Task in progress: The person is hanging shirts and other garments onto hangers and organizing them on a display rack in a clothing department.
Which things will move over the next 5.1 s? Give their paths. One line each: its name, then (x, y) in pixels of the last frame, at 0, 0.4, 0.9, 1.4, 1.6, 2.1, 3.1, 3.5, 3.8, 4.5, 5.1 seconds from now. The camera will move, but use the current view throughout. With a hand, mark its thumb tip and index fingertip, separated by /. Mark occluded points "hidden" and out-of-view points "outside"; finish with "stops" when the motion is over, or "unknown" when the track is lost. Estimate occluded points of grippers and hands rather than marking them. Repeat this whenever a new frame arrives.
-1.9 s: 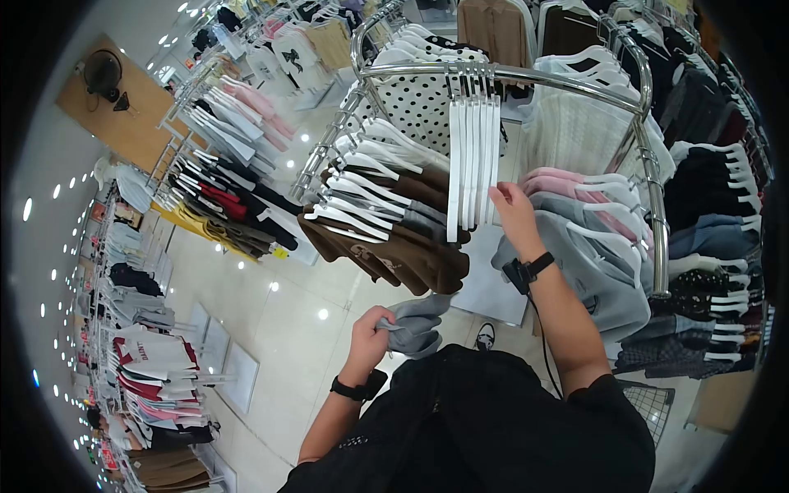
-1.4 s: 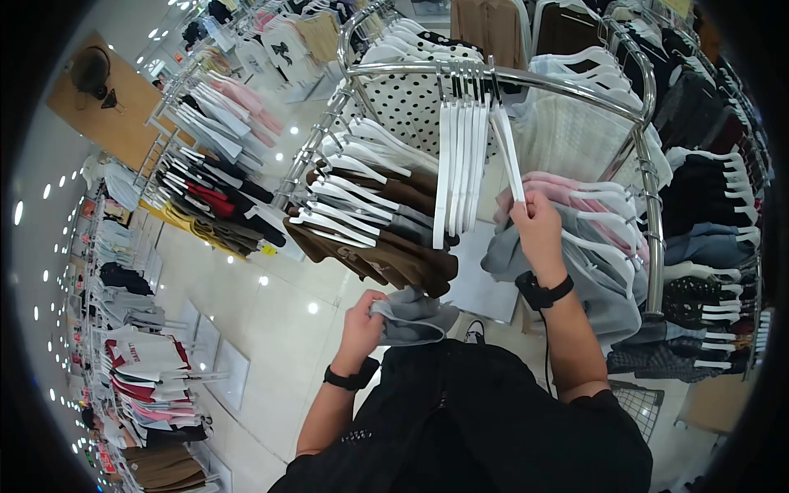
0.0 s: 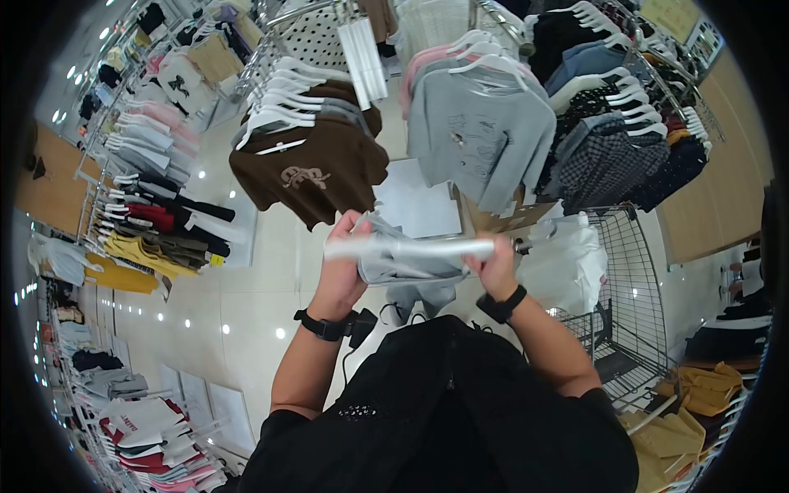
gray long-sleeve shirt with bow: (413, 269) (519, 306) (571, 319) (534, 315) (526, 311) (463, 294) (514, 145) (517, 137) (506, 125) (484, 149) (484, 149)
white plastic hanger: (413, 249) (557, 280) (617, 306) (562, 313) (549, 297) (478, 262) (519, 92) (514, 92) (507, 80) stops
left hand: (367, 215)/(371, 222) (518, 271)/(520, 264) (584, 289)/(581, 286) (515, 298)/(508, 289) (514, 296)/(510, 280) (430, 276)/(428, 270) (474, 111)/(473, 102) (479, 106)/(475, 98) (476, 92)/(471, 86) (397, 222)/(394, 213) (392, 301)/(394, 304)
right hand: (497, 228)/(476, 257) (587, 282)/(566, 297) (631, 300)/(606, 304) (569, 304)/(566, 307) (548, 295)/(547, 293) (506, 260)/(508, 248) (571, 134)/(571, 127) (560, 122)/(558, 116) (541, 100)/(539, 93) (526, 207)/(532, 205) (558, 292)/(564, 287)

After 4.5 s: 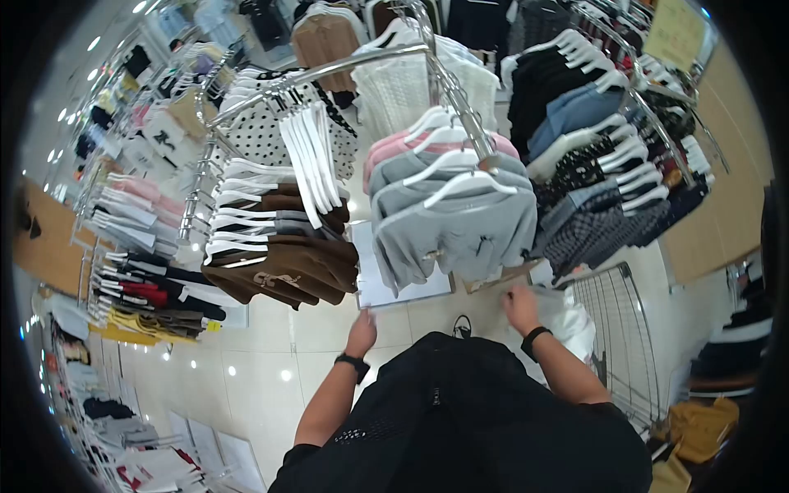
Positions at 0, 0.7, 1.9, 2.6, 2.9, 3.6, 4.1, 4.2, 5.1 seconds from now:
white printed T-shirt: hidden (551, 346) (572, 352) (510, 407) (467, 416) (400, 438) (418, 421) (408, 416) (376, 403)
left hand: (371, 320)/(368, 310) (377, 383)/(379, 384) (471, 416)/(472, 412) (531, 412)/(534, 388) (471, 426)/(474, 397) (391, 471)/(380, 450) (385, 416)/(385, 410) (382, 412)/(383, 406) (352, 415)/(355, 408)
right hand: (504, 298)/(511, 293) (536, 381)/(543, 373) (598, 351)/(598, 350) (551, 406)/(558, 383) (507, 422)/(499, 410) (448, 445)/(439, 437) unknown

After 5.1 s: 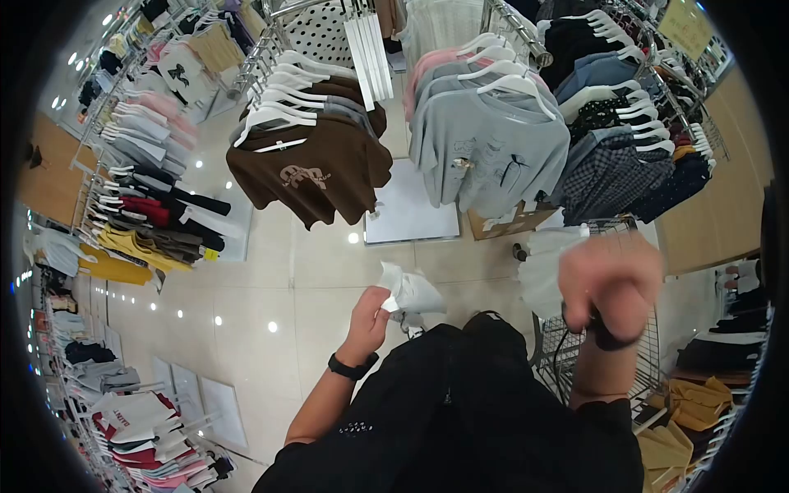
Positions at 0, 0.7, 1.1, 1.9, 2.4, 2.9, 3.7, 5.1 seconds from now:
white printed T-shirt: (411, 296) (421, 222) (426, 176) (351, 161) (338, 180) (351, 159) (339, 114) (312, 162)
white plastic hanger: (382, 59) (382, 59) (382, 59) (382, 59) (382, 59) (382, 59) (382, 59) (441, 93)
left hand: (386, 303)/(392, 294) (406, 207)/(405, 207) (406, 170)/(403, 168) (331, 141)/(334, 132) (310, 173)/(315, 160) (314, 157)/(313, 151) (299, 107)/(311, 87) (310, 143)/(314, 141)
right hand: (607, 293)/(574, 280) (514, 88)/(526, 69) (506, 65)/(513, 53) (372, 169)/(373, 162) (356, 157)/(361, 157) (367, 122)/(373, 121) (412, 26)/(396, 11) (452, 114)/(454, 109)

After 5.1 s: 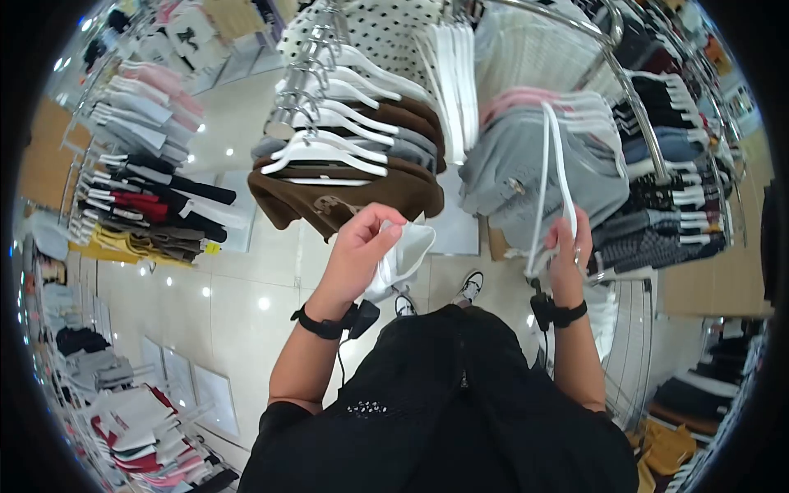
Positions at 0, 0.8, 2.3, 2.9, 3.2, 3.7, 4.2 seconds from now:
white printed T-shirt: (401, 256) (504, 321) (511, 266) (571, 253) (588, 237) (575, 211) (575, 198)
white plastic hanger: (557, 182) (541, 332) (558, 230) (615, 217) (624, 197) (610, 176) (607, 156)
left hand: (398, 227)/(402, 224) (514, 294)/(514, 288) (484, 239)/(487, 228) (563, 214)/(570, 201) (582, 197)/(585, 183) (573, 180)/(576, 166) (571, 156)/(574, 133)
right hand: (565, 216)/(562, 203) (582, 320)/(564, 327) (597, 268)/(595, 253) (629, 253)/(634, 244) (639, 221)/(643, 211) (627, 198)/(628, 188) (619, 175)/(624, 162)

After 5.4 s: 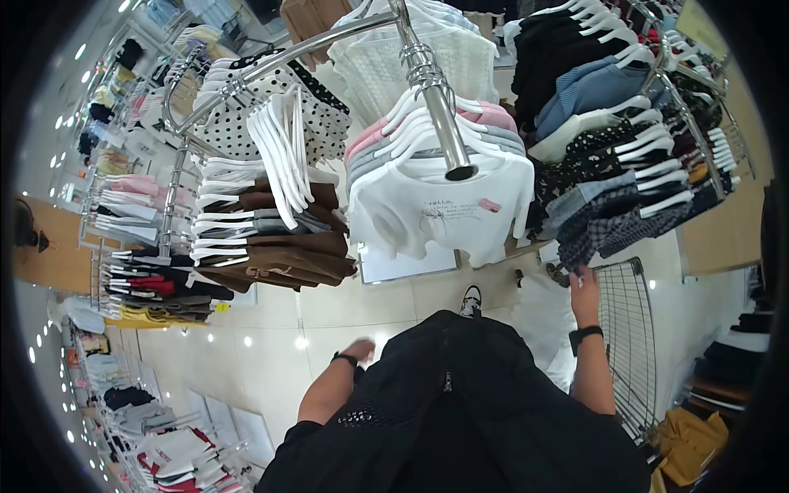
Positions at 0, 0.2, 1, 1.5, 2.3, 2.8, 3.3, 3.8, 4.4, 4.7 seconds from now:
white printed T-shirt: (545, 318) (545, 318) (563, 339) (500, 360) (387, 372) (376, 372) (350, 344) (352, 291) (321, 298) (305, 300)
white plastic hanger: (300, 145) (300, 145) (300, 145) (300, 145) (300, 145) (300, 145) (300, 145) (300, 145) (309, 118) (355, 147)
left hand: (372, 351)/(372, 348) (370, 368)/(370, 365) (408, 374)/(410, 370) (526, 392)/(530, 375) (349, 412)/(339, 391) (330, 405)/(331, 393) (307, 359)/(308, 350) (293, 307)/(301, 305) (259, 291)/(272, 290) (240, 308)/(248, 287)
right hand: (571, 274)/(581, 262) (563, 333)/(577, 321) (602, 388)/(605, 383) (537, 430)/(549, 416) (406, 417)/(412, 407) (332, 403)/(333, 396) (298, 356)/(306, 349) (287, 210)/(290, 207) (300, 152)/(310, 155) (339, 217)/(342, 214)

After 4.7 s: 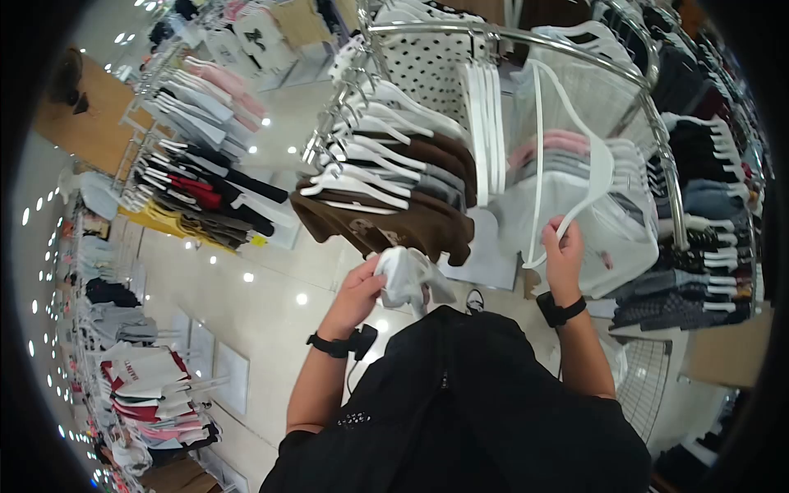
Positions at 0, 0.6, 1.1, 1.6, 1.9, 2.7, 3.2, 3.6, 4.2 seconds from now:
white printed T-shirt: (409, 279) (456, 350) (541, 395) (582, 415) (584, 403) (542, 361) (541, 364) (598, 332) (626, 267)
white plastic hanger: (579, 166) (638, 303) (553, 383) (589, 412) (589, 391) (558, 345) (560, 340) (622, 287) (625, 244)
left hand: (386, 273)/(401, 251) (461, 332)/(482, 331) (533, 369)/(543, 364) (592, 409)/(595, 402) (564, 397)/(571, 380) (506, 332)/(515, 324) (530, 337)/(531, 329) (598, 288)/(597, 279) (609, 242)/(599, 240)
right hand: (545, 221)/(545, 219) (632, 323)/(591, 337) (613, 377)/(588, 384) (592, 410)/(590, 403) (615, 394)/(609, 389) (594, 342)/(584, 347) (573, 348)/(574, 344) (637, 318)/(640, 314) (645, 258)/(649, 248)

